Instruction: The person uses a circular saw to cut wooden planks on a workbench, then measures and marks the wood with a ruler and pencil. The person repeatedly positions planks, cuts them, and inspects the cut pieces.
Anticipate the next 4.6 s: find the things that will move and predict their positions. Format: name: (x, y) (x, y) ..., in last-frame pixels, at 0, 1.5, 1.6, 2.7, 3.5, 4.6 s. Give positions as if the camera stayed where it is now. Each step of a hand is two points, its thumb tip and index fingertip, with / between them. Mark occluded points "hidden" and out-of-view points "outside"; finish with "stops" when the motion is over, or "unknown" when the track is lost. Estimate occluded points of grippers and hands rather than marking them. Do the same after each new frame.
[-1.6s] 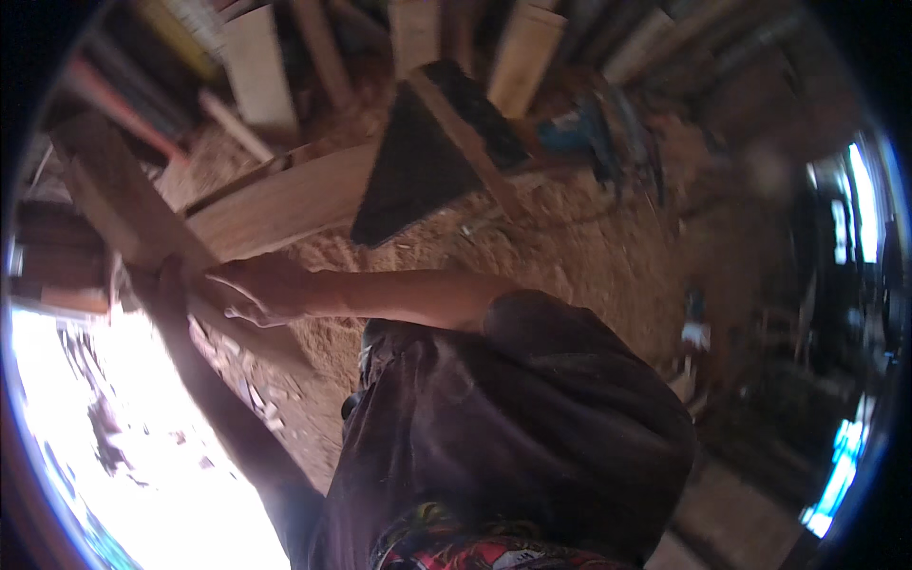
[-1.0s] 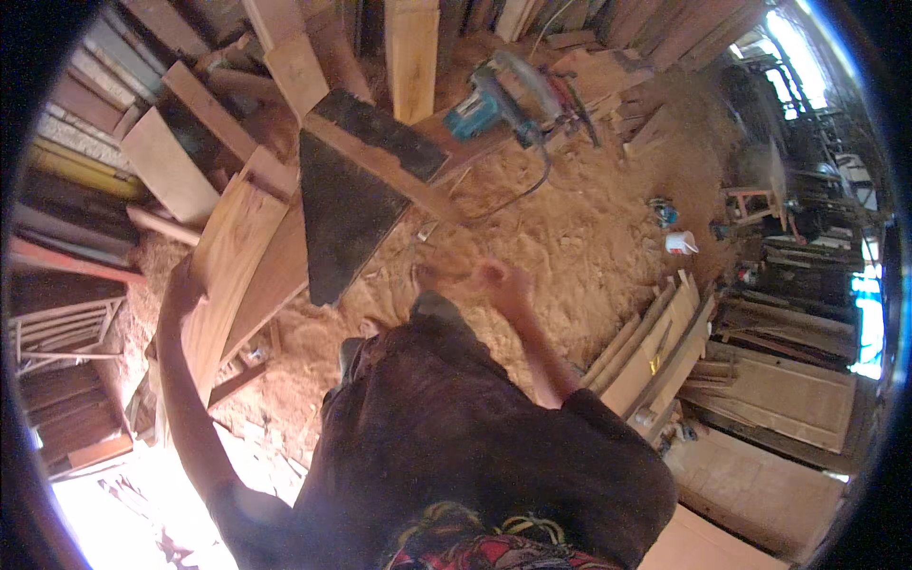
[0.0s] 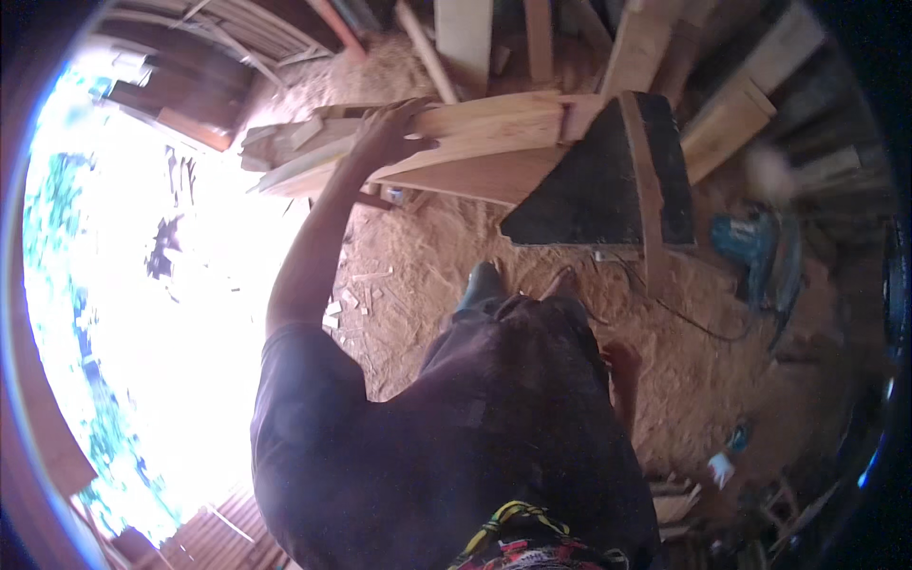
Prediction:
wide pale wooden plank with tenon: (435, 138) hidden hidden (498, 166) (498, 166) (388, 140)
metal try square: hidden hidden hidden (507, 292) (411, 280) (513, 73)
left hand: (423, 143)/(417, 100) (515, 389)/(492, 382) (515, 388)/(491, 380) (488, 377)/(470, 365) (445, 302)/(455, 307) (493, 151)/(502, 86)
right hand: (614, 340)/(609, 338) (564, 328)/(565, 327) (558, 321)/(558, 320) (524, 297)/(520, 295) (479, 332)/(488, 309) (510, 121)/(505, 118)

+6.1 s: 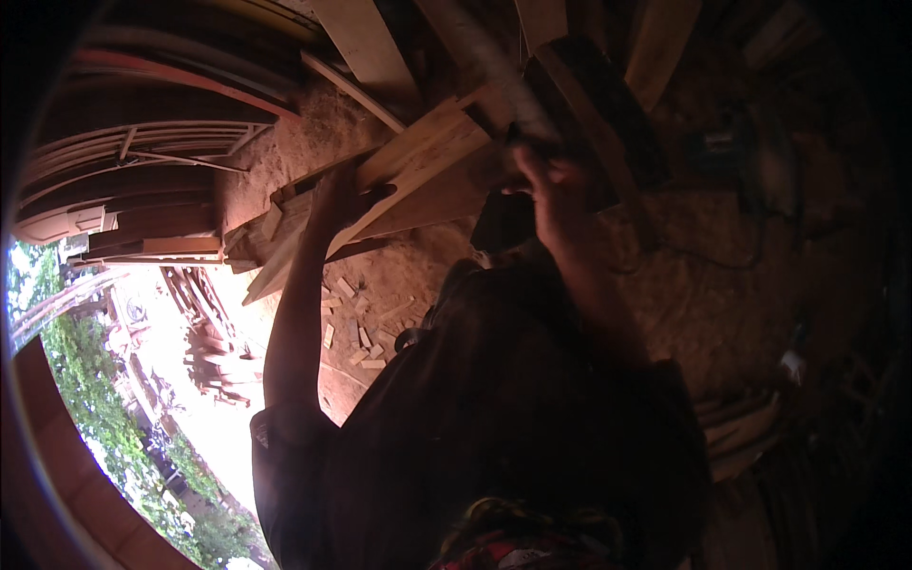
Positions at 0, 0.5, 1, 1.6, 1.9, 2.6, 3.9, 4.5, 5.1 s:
wide pale wooden plank with tenon: (378, 182) (344, 202) (366, 179) (306, 173) (310, 199) (348, 209) (401, 200) stops
metal try square: (502, 85) (424, 94) (489, 86) (478, 83) (442, 144) (383, 262) (431, 108) (441, 119) (431, 134)
left hand: (390, 189)/(370, 150) (430, 178)/(414, 123) (414, 183)/(397, 122) (301, 222)/(270, 214) (292, 257)/(251, 273) (313, 261)/(271, 283) (370, 233)/(382, 190) stops
right hand: (519, 153)/(510, 158) (434, 145)/(430, 143) (489, 138)/(481, 138) (477, 148)/(474, 132) (369, 256)/(367, 237) (396, 290)/(392, 271) (444, 148)/(455, 148) (463, 168)/(470, 142) (460, 214)/(468, 147)

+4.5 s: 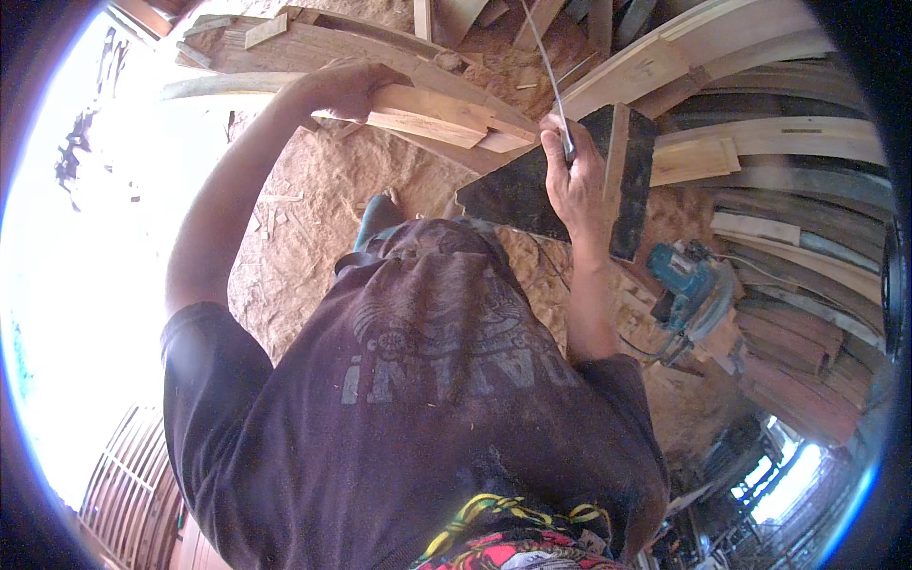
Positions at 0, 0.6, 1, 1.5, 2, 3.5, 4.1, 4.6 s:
wide pale wooden plank with tenon: (373, 107) (373, 104) (374, 102) (378, 84) (441, 51) (426, 61) stops
metal try square: (553, 88) (530, 89) (594, 84) (610, 140) (508, 77) (494, 82) stops
left hand: (365, 119)/(406, 86) (362, 119)/(406, 87) (382, 120)/(408, 82) (407, 73)/(418, 30) (417, 80)/(440, 31) (454, 25)/(457, 25) stops
right hand: (535, 136)/(549, 122) (494, 165)/(540, 123) (539, 146)/(565, 129) (587, 140)/(596, 110) (464, 93)/(467, 85) (403, 67)/(421, 82) stops

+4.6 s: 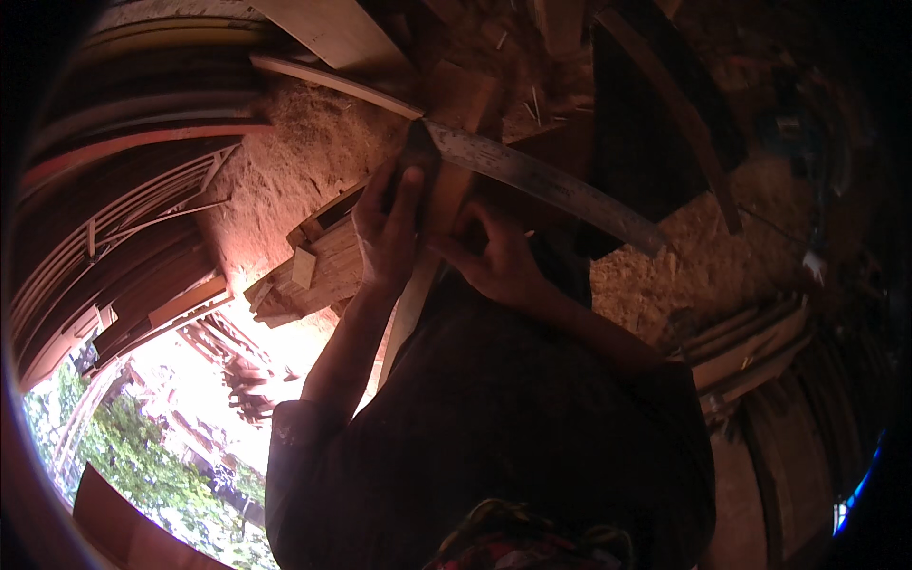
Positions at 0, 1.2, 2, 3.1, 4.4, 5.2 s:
wide pale wooden plank with tenon: (439, 221) (439, 221) (432, 224) (457, 233) (393, 220) (406, 231)
metal try square: (509, 168) (509, 166) (507, 168) (469, 176) (830, 171) hidden
left hand: (413, 172)/(415, 159) (409, 171)/(413, 157) (404, 173)/(404, 156) (427, 218)/(387, 175) (364, 246)/(330, 225) (390, 245)/(336, 235)
right hand: (433, 245)/(459, 231) (432, 244)/(456, 233) (428, 244)/(449, 234) (503, 229)/(531, 195) (825, 192)/(820, 198) (805, 160)/(814, 153)

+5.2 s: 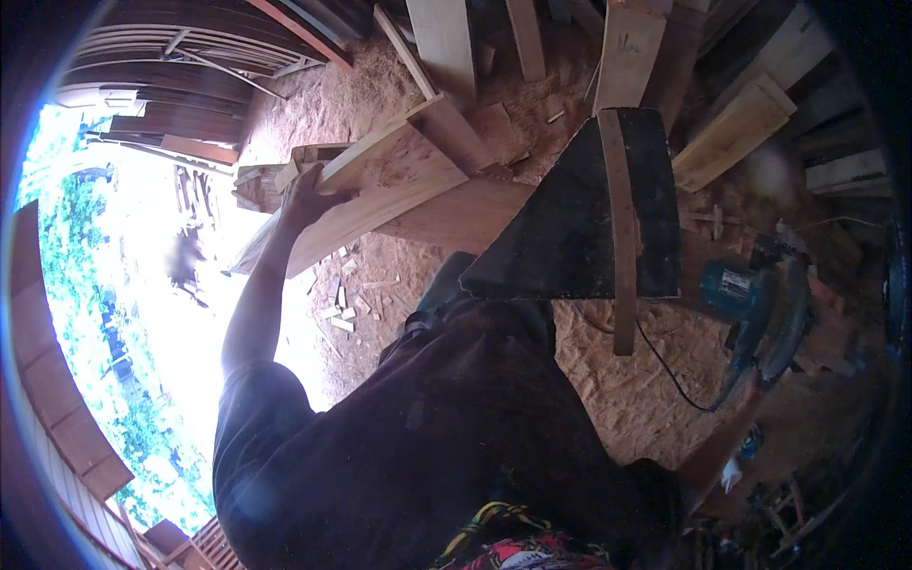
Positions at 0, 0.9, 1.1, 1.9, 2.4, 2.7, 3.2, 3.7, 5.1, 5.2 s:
wide pale wooden plank with tenon: (370, 185) (367, 197) (348, 189) (100, 422) (154, 346) (741, 171) (782, 167) (747, 132) (722, 102) (722, 102)
wooden plank with slotted end: (627, 57) (627, 57) (627, 57) (627, 57) (627, 57) (627, 57) (627, 57) (627, 57) (552, 89) (530, 77)
left hand: (352, 185)/(326, 153) (340, 209)/(328, 191) (326, 213)/(320, 185) (220, 247)/(209, 183) unknown
right hand: (762, 362)/(776, 361) (590, 262)/(609, 251) (533, 243)/(562, 220) unknown

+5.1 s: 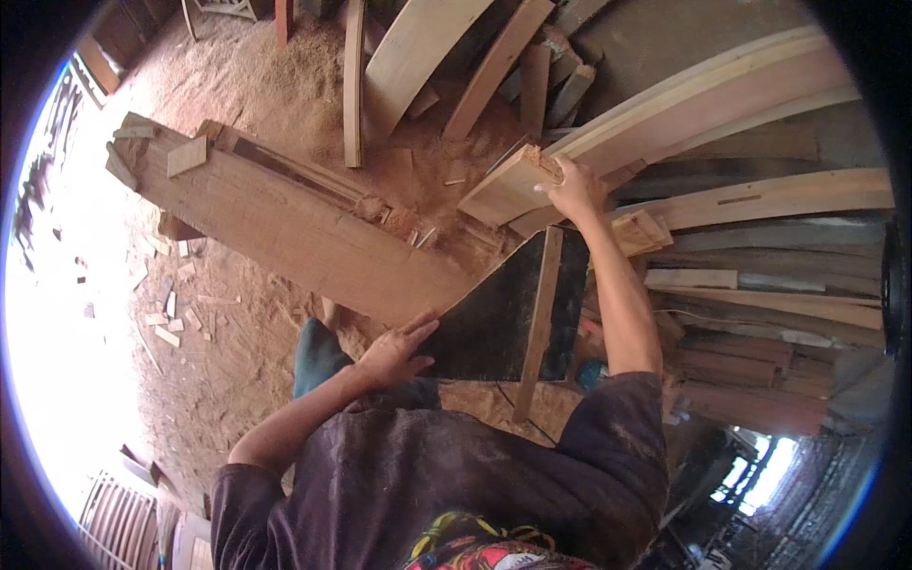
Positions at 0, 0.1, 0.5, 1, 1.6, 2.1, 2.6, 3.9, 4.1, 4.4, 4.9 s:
black triangular saw guide with wooden strip: (516, 316) (516, 316) (516, 316) (516, 316) (516, 316) (589, 354) (609, 505) (432, 264) (457, 259) stops
wooden plank with slotted end: (506, 188) (506, 178) (480, 237) (435, 291) (400, 285) (393, 326) (410, 271) (507, 322) stops
left hand: (427, 362)/(435, 321) (415, 341)/(418, 300) (406, 201)/(398, 134) (399, 246)/(431, 228) (358, 236)/(403, 216) (316, 267)/(361, 227) (419, 249)/(428, 215) (381, 203)/(384, 193) (383, 221)/(389, 204) (377, 219)/(394, 194) (381, 223)/(399, 199)
right hand: (540, 189)/(557, 163) (538, 191)/(559, 162) (551, 344)/(596, 311) (472, 422)/(493, 410) (497, 385)/(528, 380) (545, 402)/(558, 410) (550, 513)/(541, 525) (401, 341)/(412, 343) (417, 333)/(426, 337) (435, 336)/(425, 338) (434, 331)/(425, 331)

